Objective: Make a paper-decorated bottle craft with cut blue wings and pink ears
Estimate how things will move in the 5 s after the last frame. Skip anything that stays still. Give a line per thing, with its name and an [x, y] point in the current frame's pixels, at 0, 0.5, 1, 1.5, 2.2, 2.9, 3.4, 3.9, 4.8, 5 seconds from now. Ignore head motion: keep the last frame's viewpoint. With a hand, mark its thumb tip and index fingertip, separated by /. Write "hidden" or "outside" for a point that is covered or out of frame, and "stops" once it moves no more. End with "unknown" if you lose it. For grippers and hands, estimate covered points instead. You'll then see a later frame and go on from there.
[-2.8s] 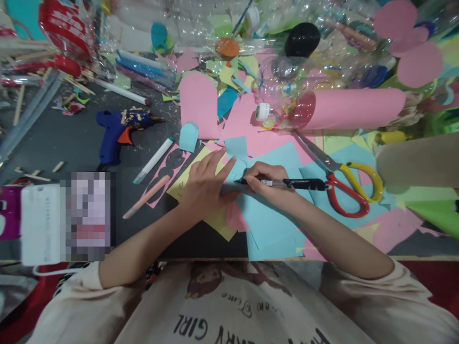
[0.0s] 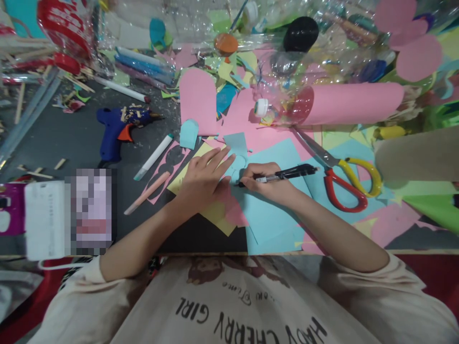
black pen: [277, 176] [277, 177] [276, 176] [277, 175] [279, 170] [287, 170] stops
left hand: [225, 175]/[233, 158] [227, 176]/[233, 158] [227, 176]/[234, 158] [227, 176]/[234, 158] [232, 180]/[233, 157] stops
right hand: [240, 179]/[250, 187] [240, 179]/[252, 187] [241, 183]/[256, 189] [242, 183]/[257, 189] [247, 179]/[261, 186] [249, 168]/[251, 170] [249, 170]/[250, 173] [250, 170]/[252, 174] stops

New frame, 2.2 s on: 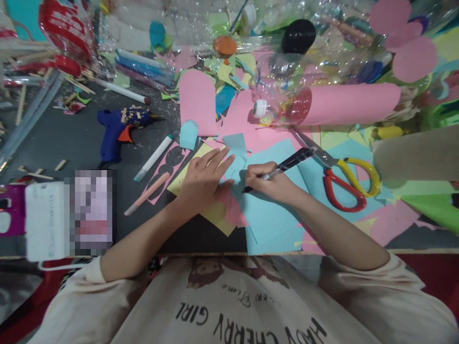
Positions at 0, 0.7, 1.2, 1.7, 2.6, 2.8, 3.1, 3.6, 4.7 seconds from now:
black pen: [278, 170] [286, 170] [285, 172] stops
right hand: [246, 179]/[260, 186] [249, 169]/[250, 170] [248, 170]/[249, 173] [249, 171]/[251, 174] [251, 169]/[253, 175] [250, 169]/[253, 174] [251, 171]/[254, 176] [251, 175]/[256, 178] [251, 180]/[256, 185]

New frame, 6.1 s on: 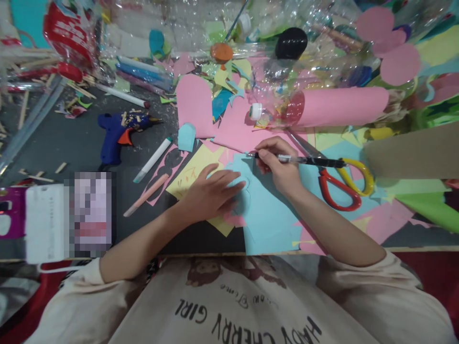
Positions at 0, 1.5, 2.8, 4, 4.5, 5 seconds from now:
black pen: [295, 160] [281, 166] [279, 169] [287, 165] [300, 163] [284, 166]
right hand: [255, 151]/[258, 155] [244, 168]/[259, 176] [242, 160]/[255, 169] [250, 156]/[261, 168] [255, 155]/[261, 161] [247, 169]/[262, 177]

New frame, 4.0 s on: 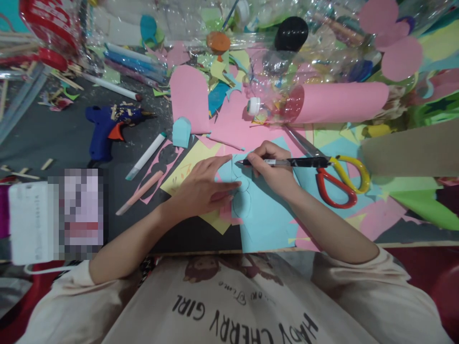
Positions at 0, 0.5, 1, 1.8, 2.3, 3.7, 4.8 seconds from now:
black pen: [284, 162] [297, 161] [281, 163] [283, 162] [287, 159] [286, 160] [287, 156]
left hand: [229, 194]/[238, 186] [234, 199]/[242, 184] [235, 200]/[238, 185] [234, 198]/[238, 185] [233, 197]/[238, 185] [236, 207]/[239, 194] [234, 206]/[240, 194]
right hand: [247, 153]/[258, 165] [252, 152]/[258, 158] [244, 166]/[259, 174] [245, 164]/[261, 172] [246, 159]/[261, 170] [245, 156]/[257, 167] [249, 163]/[265, 169]

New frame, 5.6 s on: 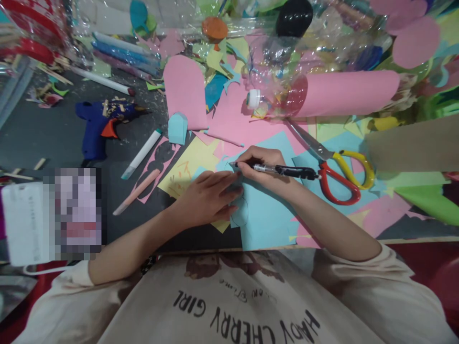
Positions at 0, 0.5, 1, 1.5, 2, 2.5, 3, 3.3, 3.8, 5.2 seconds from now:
black pen: [275, 169] [272, 169] [269, 175] [267, 177] [269, 174] [288, 163] [280, 199] [246, 192] stops
light blue paper strip: [235, 186] [236, 187] [235, 185] [234, 187] [233, 188] [226, 166] [200, 175] [192, 165] [187, 162] [179, 164]
red and yellow scissors: [331, 161] [331, 161] [331, 161] [331, 161] [331, 161] [331, 161] [331, 161] [331, 161] [330, 160] [256, 213]
left hand: [236, 204]/[238, 192] [235, 203]/[239, 191] [233, 199]/[238, 189] [230, 195]/[242, 191] [226, 198]/[241, 193] [217, 195]/[229, 196] [228, 178]/[218, 195] [216, 167]/[209, 187] [214, 166]/[206, 183] [214, 162]/[221, 184]
right hand: [237, 166]/[238, 169] [236, 164]/[239, 170] [239, 159]/[232, 158] [237, 165]/[229, 159] [237, 169]/[232, 158] [249, 152]/[250, 142] [239, 172]/[242, 162] [272, 178]/[250, 162] [343, 188]/[339, 161] [269, 240]/[255, 234]

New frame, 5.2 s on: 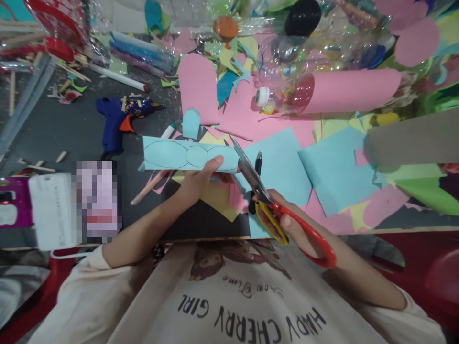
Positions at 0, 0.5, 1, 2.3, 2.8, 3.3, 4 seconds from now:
light blue paper strip: [194, 156] [196, 160] [195, 150] [201, 136] [221, 148] [207, 138] [213, 134]
red and yellow scissors: [267, 200] hidden hidden [264, 202] [261, 201] [260, 199] [257, 200]
left hand: [226, 154]/[232, 175] [231, 158]/[229, 180] [223, 157]/[221, 167] [222, 151]/[221, 173] [228, 158]/[214, 178] [226, 154]/[216, 175] [222, 150]/[222, 172]

